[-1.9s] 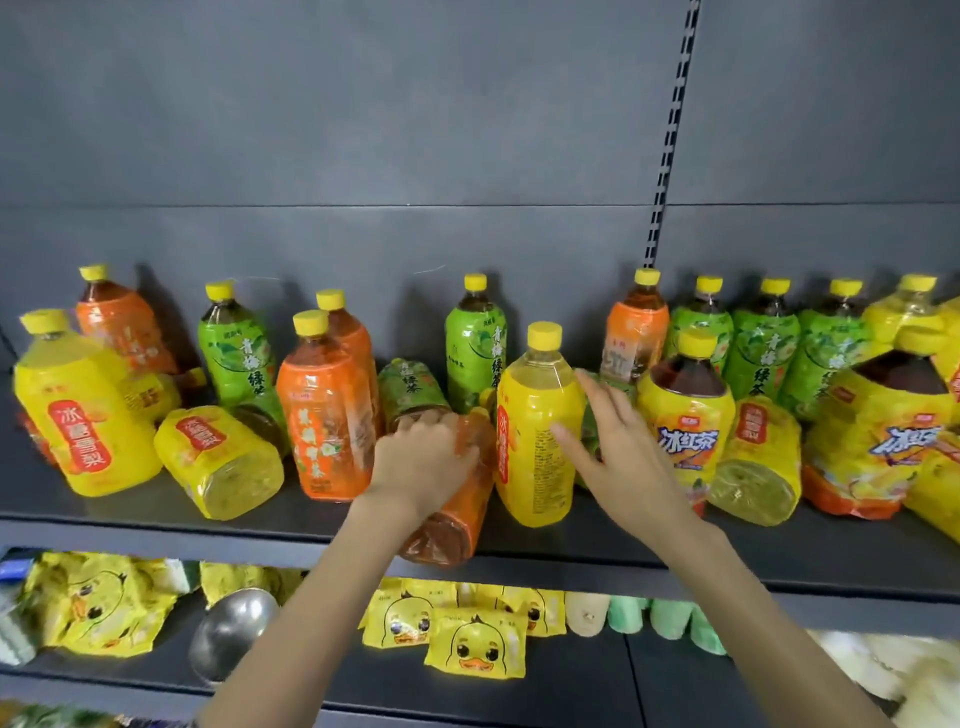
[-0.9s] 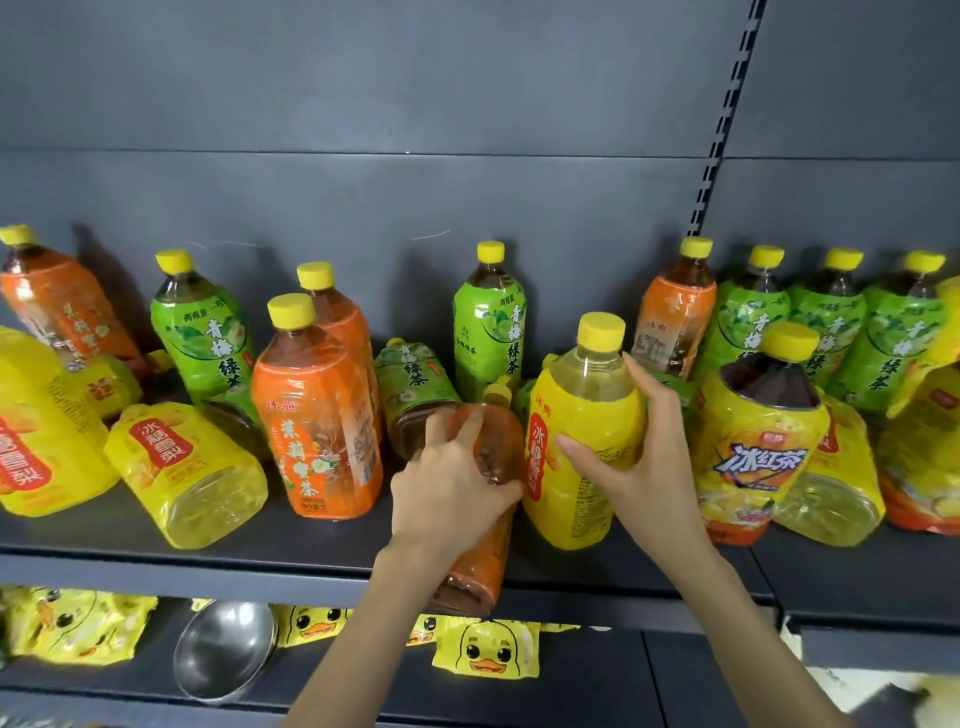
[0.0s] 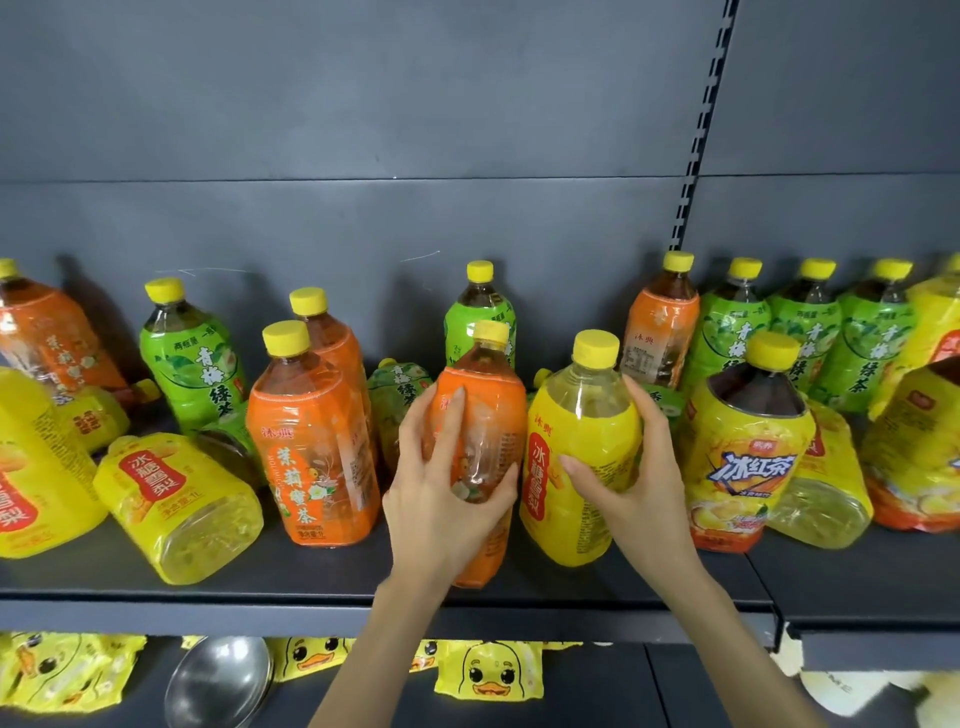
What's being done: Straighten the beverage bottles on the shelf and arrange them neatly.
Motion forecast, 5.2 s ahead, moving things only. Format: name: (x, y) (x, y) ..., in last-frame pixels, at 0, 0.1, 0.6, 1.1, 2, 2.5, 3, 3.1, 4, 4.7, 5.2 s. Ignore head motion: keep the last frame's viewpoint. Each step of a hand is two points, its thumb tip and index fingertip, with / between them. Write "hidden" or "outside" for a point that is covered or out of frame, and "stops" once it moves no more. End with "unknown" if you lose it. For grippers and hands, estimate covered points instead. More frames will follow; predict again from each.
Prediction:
orange jasmine tea bottle: (477, 458) (477, 443) (451, 431) (442, 412) stops
yellow pear drink bottle: (579, 453) (580, 453) (571, 458) (528, 481) stops
green tea bottle: (613, 460) (613, 460) (613, 460) (613, 460) (597, 459) (587, 445) (584, 391) (586, 393) (562, 338) stops
iced black tea bottle: (744, 447) (744, 447) (744, 447) (744, 447) (744, 447) (744, 447) (744, 447) (744, 447) (743, 451) (610, 445) (586, 422)
left hand: (519, 463)/(458, 382) (517, 458)/(450, 382) (488, 453)/(420, 392) (570, 440)/(508, 366) (568, 442)/(519, 374) (567, 442)/(519, 373) (569, 442)/(520, 374) (570, 442)/(521, 375) (590, 466)/(507, 380) (588, 469)/(507, 379) (584, 465)/(501, 374)
right hand: (561, 457)/(620, 372) (563, 460)/(618, 374) (575, 492)/(616, 401) (573, 483)/(571, 421) (546, 455)/(552, 385) (549, 434)/(568, 368) (554, 426)/(621, 369) (546, 435)/(624, 378) (718, 463)/(822, 395) (593, 470)/(642, 377) (596, 442)/(617, 363)

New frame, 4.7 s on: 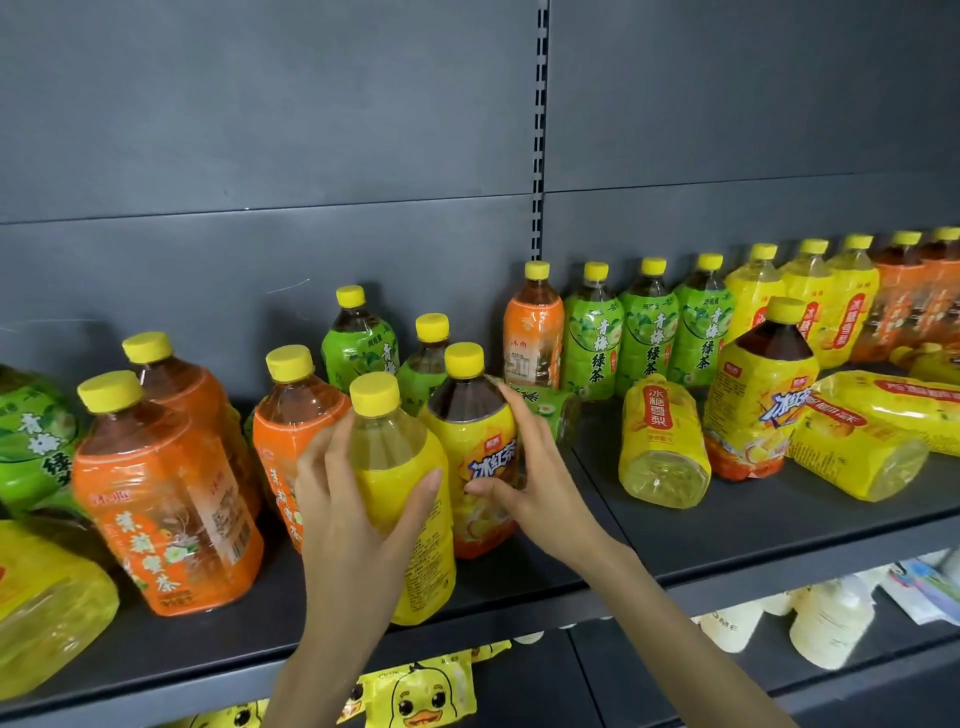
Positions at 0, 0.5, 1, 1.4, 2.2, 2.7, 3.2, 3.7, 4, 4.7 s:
yellow pear drink bottle: (398, 501) (397, 502) (396, 500) (396, 497) (398, 501) (399, 502) (396, 504) (390, 505) (414, 478) (438, 427)
iced black tea bottle: (471, 450) (446, 432) (448, 430) (448, 430) (448, 430) (448, 430) (445, 432) (475, 431) (484, 429) (504, 409)
green tea bottle: (543, 410) (543, 410) (523, 423) (530, 431) (518, 389) (544, 388) (548, 368) stops
left hand: (439, 478)/(358, 402) (428, 475)/(350, 399) (425, 474)/(349, 401) (428, 472)/(352, 400) (428, 473)/(352, 401) (428, 476)/(351, 403) (435, 490)/(360, 401) (435, 551)/(343, 462) (453, 511)/(380, 434) (377, 494)/(282, 441)
right hand: (462, 477)/(500, 382) (465, 449)/(480, 371) (491, 410)/(491, 369) (486, 430)/(487, 372) (507, 400)/(541, 338) (521, 419)/(580, 360) (432, 437)/(462, 356) (467, 442)/(507, 367) (476, 441)/(515, 369) (452, 464)/(544, 377)

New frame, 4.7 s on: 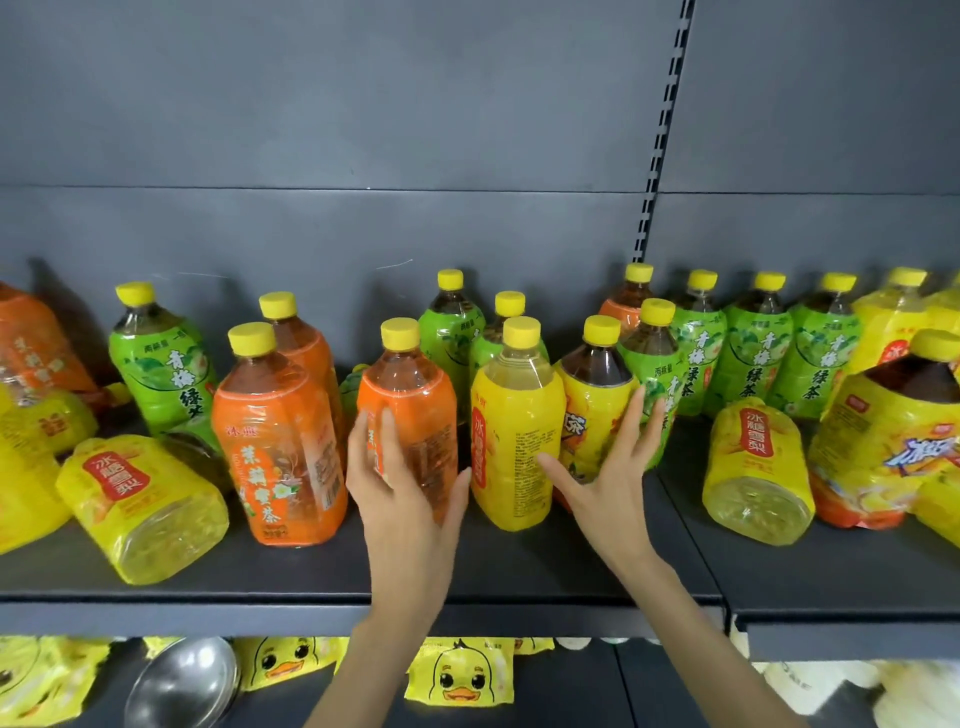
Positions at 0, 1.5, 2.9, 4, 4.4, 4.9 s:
orange jasmine tea bottle: (408, 428) (464, 419) (494, 427) (494, 427) (494, 423) (456, 406)
iced black tea bottle: (594, 408) (616, 405) stops
orange jasmine tea bottle: (279, 440) (278, 435) (226, 431) (229, 438) (276, 432) (334, 424)
green tea bottle: (353, 393) (353, 393) (389, 421) (390, 400) (433, 339) (433, 339)
left hand: (462, 470)/(388, 405) (329, 431)/(230, 354) (266, 446)/(200, 351) (245, 472)/(170, 369) (297, 465)/(220, 367) (333, 449)/(287, 360)
right hand: (535, 454)/(641, 382) (437, 436)/(464, 366) (351, 408)/(384, 362) (359, 471)/(360, 413) (449, 479)/(445, 414) (372, 438)/(387, 391)

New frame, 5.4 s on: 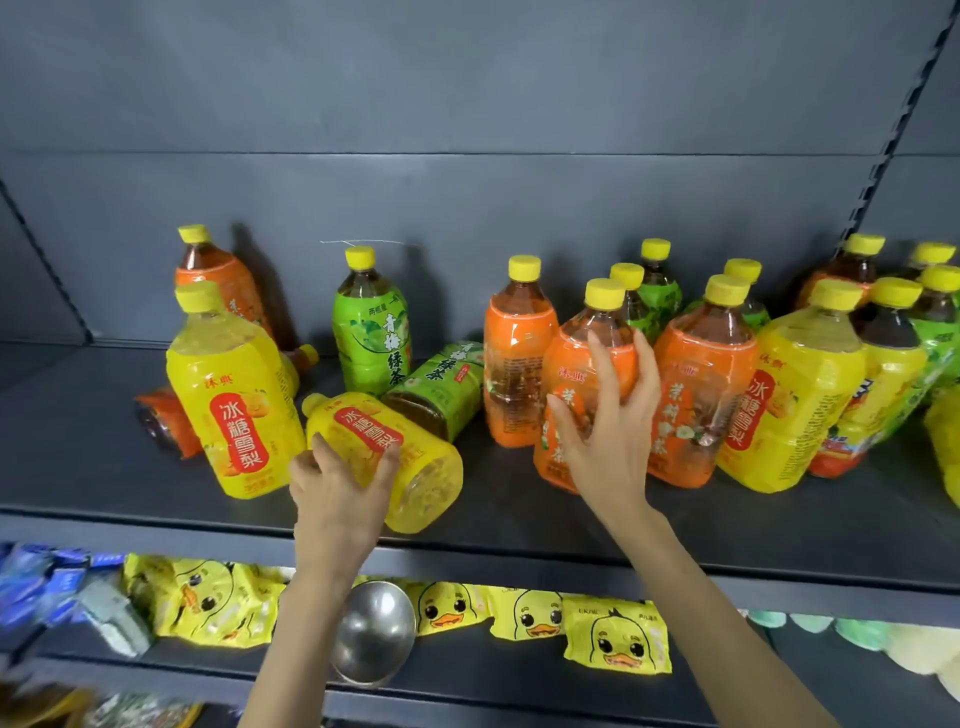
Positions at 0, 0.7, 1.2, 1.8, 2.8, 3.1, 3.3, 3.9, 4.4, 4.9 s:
yellow pear drink bottle: (386, 456) (386, 453) (390, 434) (377, 403) (331, 380) stops
orange jasmine tea bottle: (519, 354) (519, 354) (519, 354) (519, 354) (521, 334) (520, 325) (508, 328) stops
green tea bottle: (441, 390) (441, 390) (441, 390) (441, 390) (441, 390) (441, 390) (441, 390) (439, 383) (426, 358) (415, 355)
left hand: (398, 444)/(318, 434) (382, 416)/(331, 432) (395, 415)/(320, 388) (426, 437)/(356, 382) (376, 405)/(315, 354) (359, 402)/(321, 336) (359, 408)/(324, 338) (362, 409)/(323, 341) (357, 407)/(322, 339) (353, 404)/(319, 340)
right hand: (555, 389)/(601, 336) (557, 393)/(598, 339) (558, 393)/(599, 339) (558, 395)/(599, 340) (501, 404)/(524, 321) (511, 390)/(525, 305) (480, 381)/(496, 330) (427, 371)/(486, 355) (419, 379)/(474, 330) (421, 416)/(463, 337)

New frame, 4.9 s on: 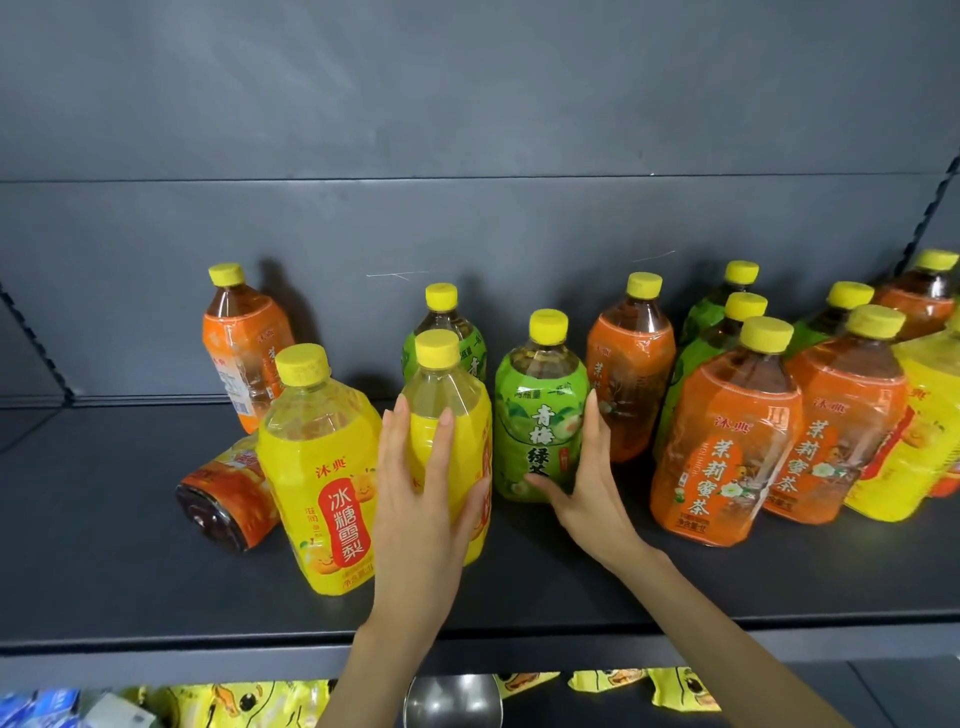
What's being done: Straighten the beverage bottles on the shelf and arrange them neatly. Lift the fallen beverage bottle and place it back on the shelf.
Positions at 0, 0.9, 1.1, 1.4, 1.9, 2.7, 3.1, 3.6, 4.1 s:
yellow pear drink bottle: (446, 446) (445, 452) (457, 454) (515, 450) (529, 444) stops
green tea bottle: (540, 410) (551, 353) stops
yellow pear drink bottle: (322, 474) (329, 469) (344, 465) (408, 448) (422, 447) stops
iced black tea bottle: (240, 492) (240, 492) (240, 492) (240, 492) (240, 492) (276, 471) (271, 433) (256, 448) (255, 449)
left hand: (482, 475)/(445, 406) (382, 522)/(264, 446) (392, 522)/(284, 435) (435, 519)/(340, 422) (349, 465)/(320, 398) (322, 451)/(277, 402) (300, 424)/(225, 389) (318, 471)/(199, 446) (272, 565)/(256, 518)
right hand: (525, 471)/(590, 385) (413, 483)/(476, 371) (416, 485)/(494, 379) (469, 477)/(565, 385) (486, 468)/(570, 392) (484, 484)/(571, 405) (492, 493)/(576, 404) (487, 483)/(575, 403) (565, 525)/(589, 435)

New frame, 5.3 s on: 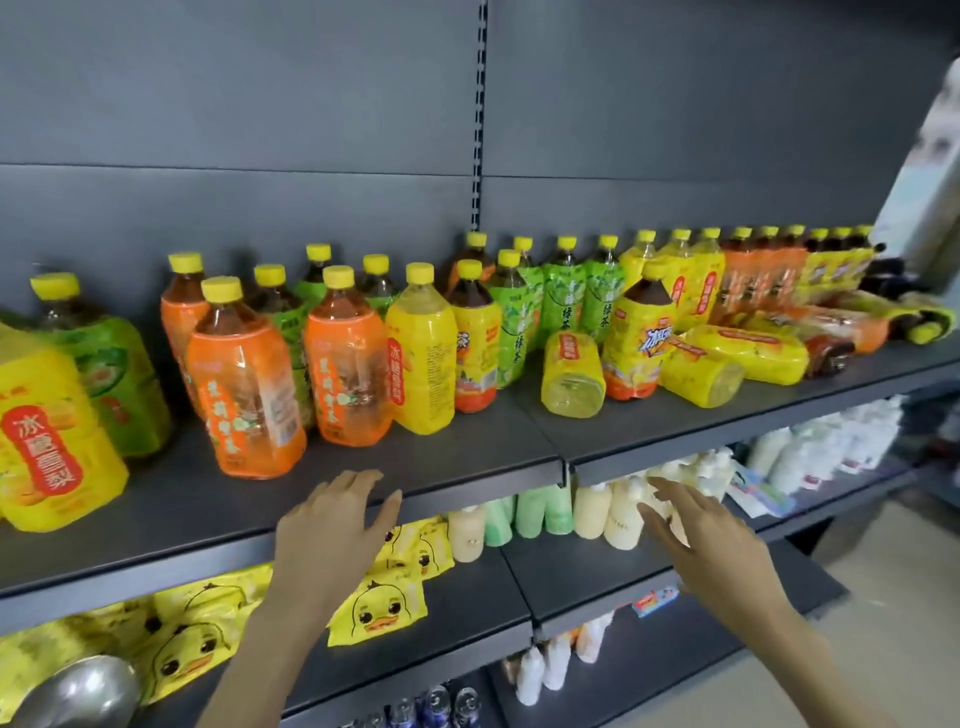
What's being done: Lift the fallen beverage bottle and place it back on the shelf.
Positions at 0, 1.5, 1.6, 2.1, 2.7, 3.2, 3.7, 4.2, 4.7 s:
yellow pear drink bottle: (571, 372) (574, 376) (574, 375) (579, 339) (567, 338) (559, 345) stops
yellow pear drink bottle: (694, 371) (692, 365) (694, 364) (689, 336) (693, 321) stops
left hand: (398, 485)/(382, 461) (595, 361)/(559, 325) (597, 360)/(558, 326) (601, 344)/(557, 298) (611, 355)/(568, 317) (601, 384)/(567, 339) (639, 424)/(618, 417) (771, 416)/(740, 407) (758, 332)/(713, 320)
right hand: (645, 504)/(648, 475) (656, 357)/(653, 324) (658, 355)/(655, 323) (672, 339)/(688, 303) (670, 346)/(716, 305) (701, 364)/(721, 322) (813, 396)/(798, 390) (927, 407)/(915, 385) (837, 324)/(828, 311)

